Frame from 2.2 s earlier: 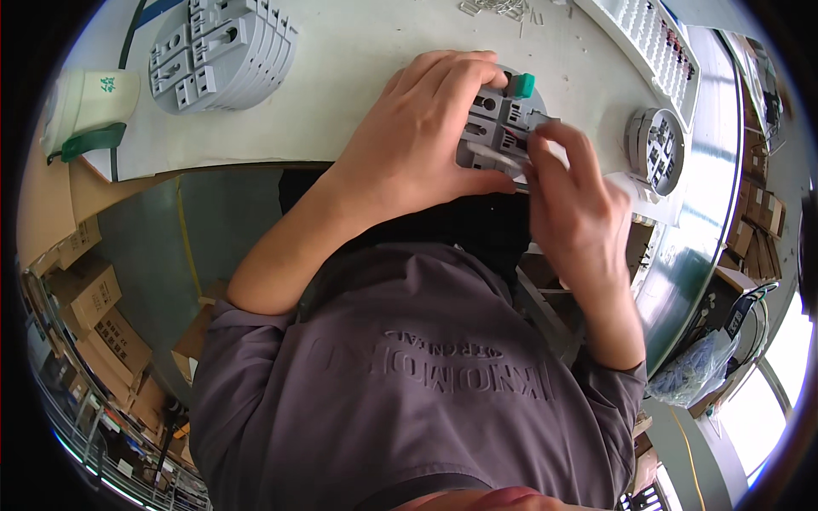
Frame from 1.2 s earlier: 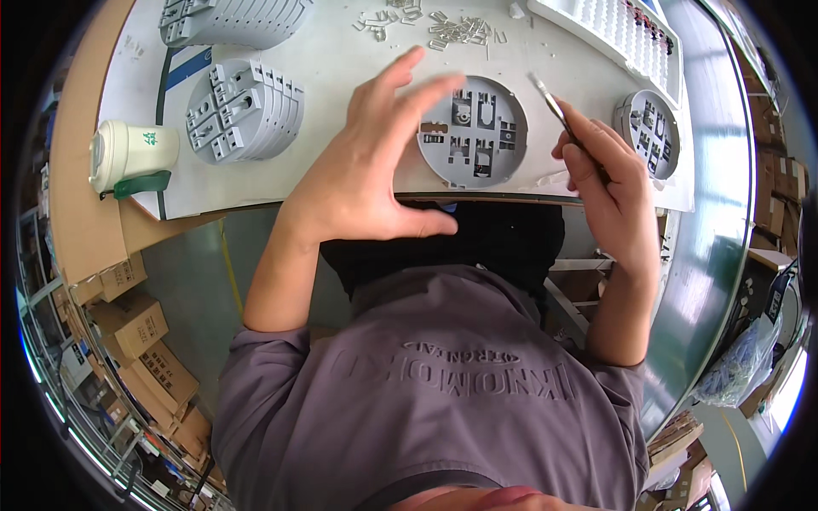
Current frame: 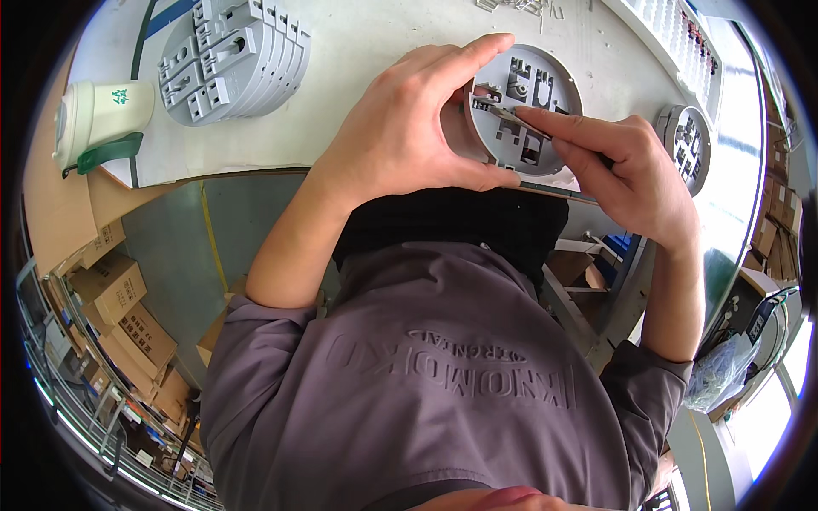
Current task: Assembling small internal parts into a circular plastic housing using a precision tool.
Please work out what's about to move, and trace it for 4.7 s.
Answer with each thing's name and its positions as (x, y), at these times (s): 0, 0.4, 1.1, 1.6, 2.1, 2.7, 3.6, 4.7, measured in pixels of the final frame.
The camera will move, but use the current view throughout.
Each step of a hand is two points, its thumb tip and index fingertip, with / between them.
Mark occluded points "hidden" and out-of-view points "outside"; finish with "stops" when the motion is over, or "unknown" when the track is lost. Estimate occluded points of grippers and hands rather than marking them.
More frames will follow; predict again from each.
slim metal hand tool: (521, 123) (510, 114) (511, 112) (536, 180) (698, 170) (739, 128) hidden hidden
round gray plastic housing: (524, 110) (525, 109) (522, 108) (520, 106) (696, 148) (728, 265) (725, 295) hidden
short stack of round gray housings: (684, 149) (684, 149) (684, 149) (684, 149) (670, 138) (718, 255) (716, 287) hidden
white foam tray: (675, 45) (675, 45) (675, 45) (675, 45) (675, 45) (675, 45) (662, 27) (663, 25)
bunch of black components with red wires: hidden hidden hidden (714, 53) (714, 53) (714, 53) (747, 67) (628, 86)
left hand: (502, 177)/(513, 50) (495, 172)/(518, 46) (484, 176)/(511, 47) (430, 109)/(471, 74) (442, 87)/(471, 59) (459, 95)/(478, 58) (611, 20)/(620, 26) (605, 23)/(613, 15)
right hand: (566, 152)/(528, 128) (563, 131)/(522, 115) (587, 137)/(568, 125) (520, 176)/(552, 171) (639, 156)/(681, 154) (721, 265)/(736, 282) (736, 42)/(732, 39) (694, 46)/(694, 39)

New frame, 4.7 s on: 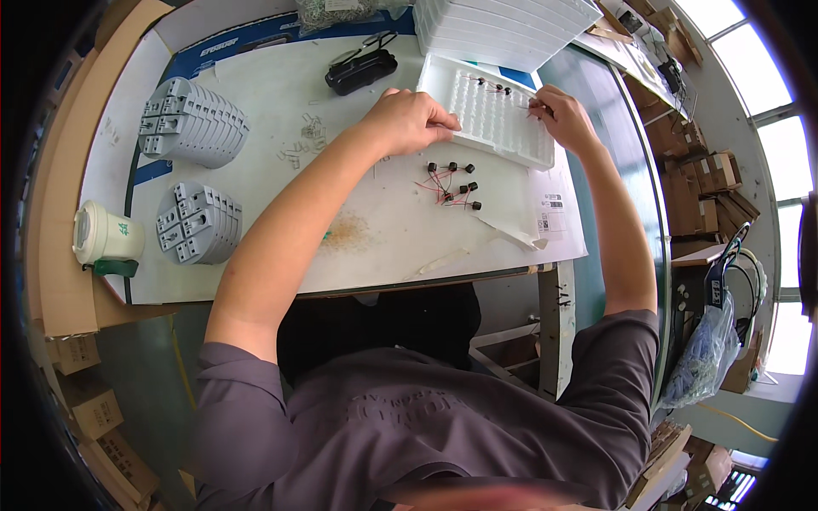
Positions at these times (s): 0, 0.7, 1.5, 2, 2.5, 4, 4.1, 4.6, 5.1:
slim metal hand tool: hidden (505, 70) (468, 63) hidden hidden hidden hidden hidden (446, 129)
white foam tray: (488, 111) (493, 114) (484, 111) (504, 102) (416, 43) hidden hidden hidden hidden
left hand: (440, 139)/(448, 127) (441, 139)/(451, 128) (443, 142)/(452, 131) (447, 130)/(458, 122) (336, 96)/(358, 71) (285, 278)/(287, 278) (291, 271)/(292, 272) (291, 277)/(290, 280) (203, 251)/(163, 203)
right hand: (534, 107)/(533, 101) (494, 95)/(491, 85) (475, 76)/(477, 72) (488, 173)/(486, 168) (513, 158)/(522, 129) outside unknown

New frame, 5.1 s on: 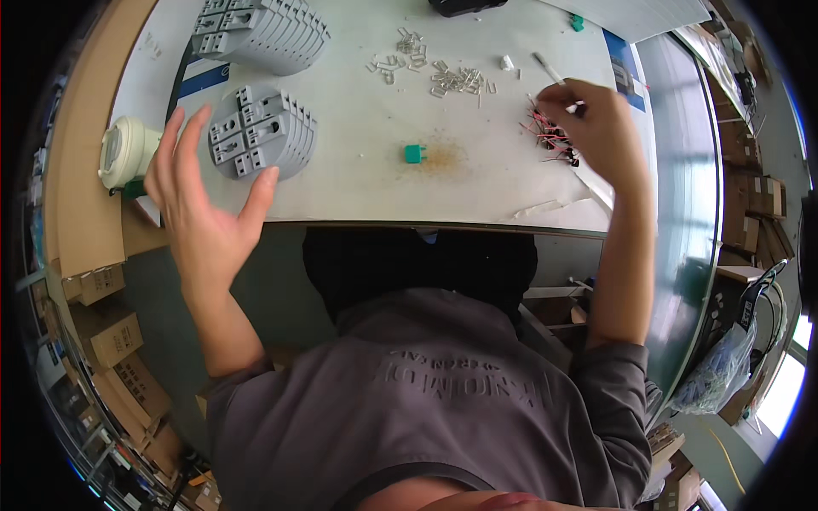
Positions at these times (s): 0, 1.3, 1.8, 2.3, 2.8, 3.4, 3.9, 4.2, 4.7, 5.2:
slim metal hand tool: (555, 77) (495, 63) (526, 83) (498, 100) (484, 190) (459, 196) (481, 210) (608, 138) (561, 192) (500, 184)
small green plug: (413, 153) (374, 137) (438, 156) (442, 157) (439, 154) (457, 133) (468, 145) stops
round gray plastic housing: (248, 130) (248, 130) (248, 130) (455, 186) (455, 180) (460, 180) (484, 183) (474, 168) (474, 168) (463, 178)
black component with red wires: hidden hidden hidden hidden (588, 143) (588, 143) (588, 143) (590, 144) (515, 192) (484, 191)
left hand: (263, 171)/(219, 113) (381, 153)/(387, 122) (446, 166)/(453, 141) (451, 170)/(458, 143) (447, 167)/(452, 139) (460, 151)/(463, 132) (466, 157)/(464, 140) (475, 166)/(469, 146) (492, 210)/(500, 186) (460, 193)/(453, 183)
right hand: (541, 107)/(540, 101) (487, 86)/(484, 80) (494, 132)/(498, 122) (488, 145)/(495, 130) (483, 191)/(481, 154) (468, 196)/(478, 155) (482, 197)/(493, 159) (598, 154)/(597, 137) (514, 216)/(511, 193) (501, 203)/(496, 189)

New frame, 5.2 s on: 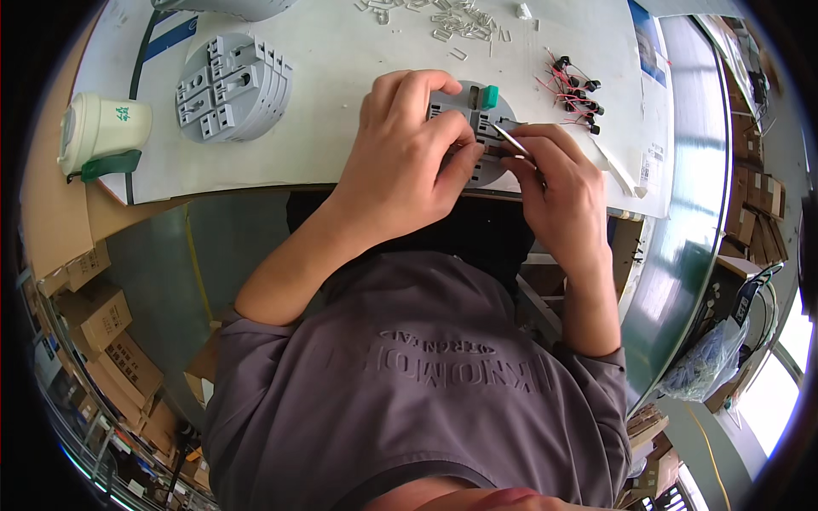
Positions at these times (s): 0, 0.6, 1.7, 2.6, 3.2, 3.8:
slim metal hand tool: (515, 144) (506, 135) (560, 113) (489, 134) (477, 128) (498, 125)
left hand: (468, 151)/(461, 139) (462, 184)/(454, 120) (457, 174)/(455, 61) (491, 192)/(470, 70) (489, 189)/(468, 73) (468, 183)/(459, 82)
right hand: (515, 166)/(511, 150) (519, 165)/(513, 154) (560, 155)/(554, 112) (535, 160)/(506, 135) (544, 147)/(518, 128) (515, 171)/(512, 139)

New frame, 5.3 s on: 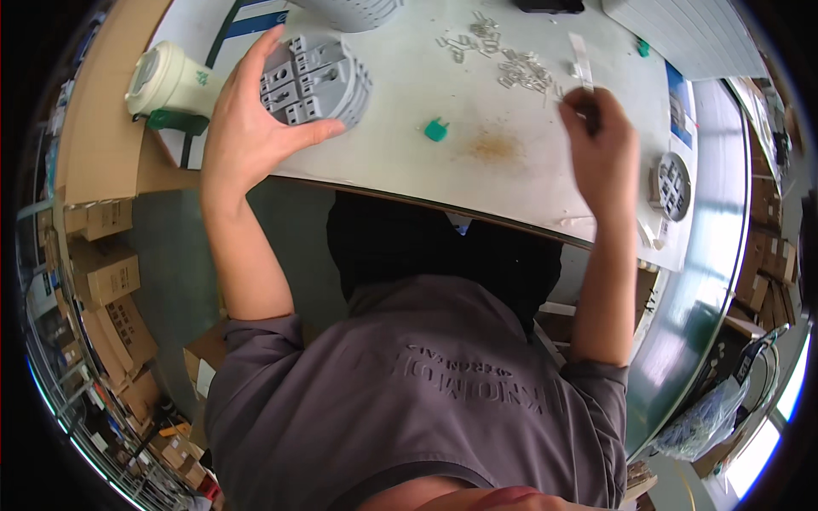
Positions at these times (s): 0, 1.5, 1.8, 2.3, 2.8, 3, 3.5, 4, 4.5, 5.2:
slim metal hand tool: (584, 74) (544, 170) (660, 220) (632, 172) (638, 218) (622, 220) (534, 190) (490, 211) (596, 211) (585, 161)
small green plug: (436, 130) (443, 126) (540, 140) (536, 147) (541, 146) (541, 146) (541, 146) (529, 145) (538, 151) hidden
round gray plastic housing: (304, 82) (526, 173) (550, 177) (550, 177) (550, 177) (550, 177) (525, 177) (527, 179) (530, 185) (530, 150)
black component with red wires: hidden hidden hidden (617, 181) (570, 199) (556, 204) (550, 203) (544, 202) (539, 201) hidden
left hand: (321, 117)/(285, 29) (442, 148)/(434, 106) (523, 150)/(534, 131) (531, 154)/(542, 134) (542, 210)/(561, 188) (530, 213)/(533, 202) (517, 196)/(513, 182) (490, 211)/(506, 150) (503, 228)/(528, 133) (496, 207)/(500, 94)
right hand: (565, 111)/(563, 100) (547, 182)/(544, 152) (608, 186)/(620, 162) (620, 194)/(621, 179) (563, 215)/(573, 199) (548, 213)/(558, 200) (562, 209)/(559, 199) (530, 210)/(531, 199) (565, 211)/(577, 182) (592, 197)/(589, 166)

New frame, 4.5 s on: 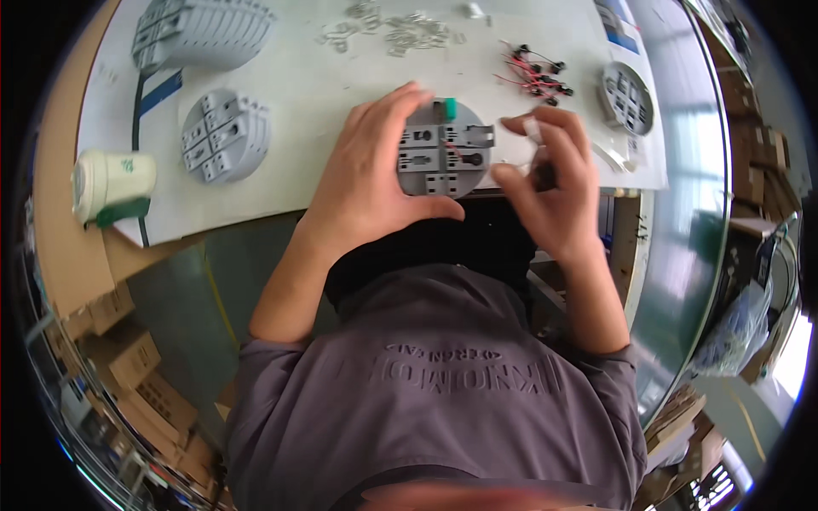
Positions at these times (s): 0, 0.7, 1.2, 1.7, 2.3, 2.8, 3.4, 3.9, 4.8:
slim metal hand tool: (538, 151) (511, 100) (487, 136) (462, 135) (455, 132) (459, 133) (447, 118) (460, 124) (644, 123)
small green plug: (449, 109) hidden hidden hidden hidden hidden hidden hidden (409, 130)
round gray plastic housing: (445, 149) (423, 114) (457, 132) (454, 128) (455, 129) (454, 130) (454, 127) (453, 126) (591, 74)
left hand: (448, 200)/(432, 94) (430, 182)/(377, 68) (460, 195)/(433, 80) (482, 189)/(438, 79) (481, 191)/(439, 77) (478, 190)/(436, 77) (473, 191)/(436, 76) (481, 196)/(435, 78) (389, 139)/(407, 114)
right hand: (504, 161)/(506, 126) (533, 136)/(518, 104) (530, 153)/(498, 129) (509, 157)/(476, 137) (505, 142)/(472, 129) (500, 134)/(468, 124) (502, 130)/(488, 123) (509, 149)/(495, 138) (569, 131)/(586, 129)

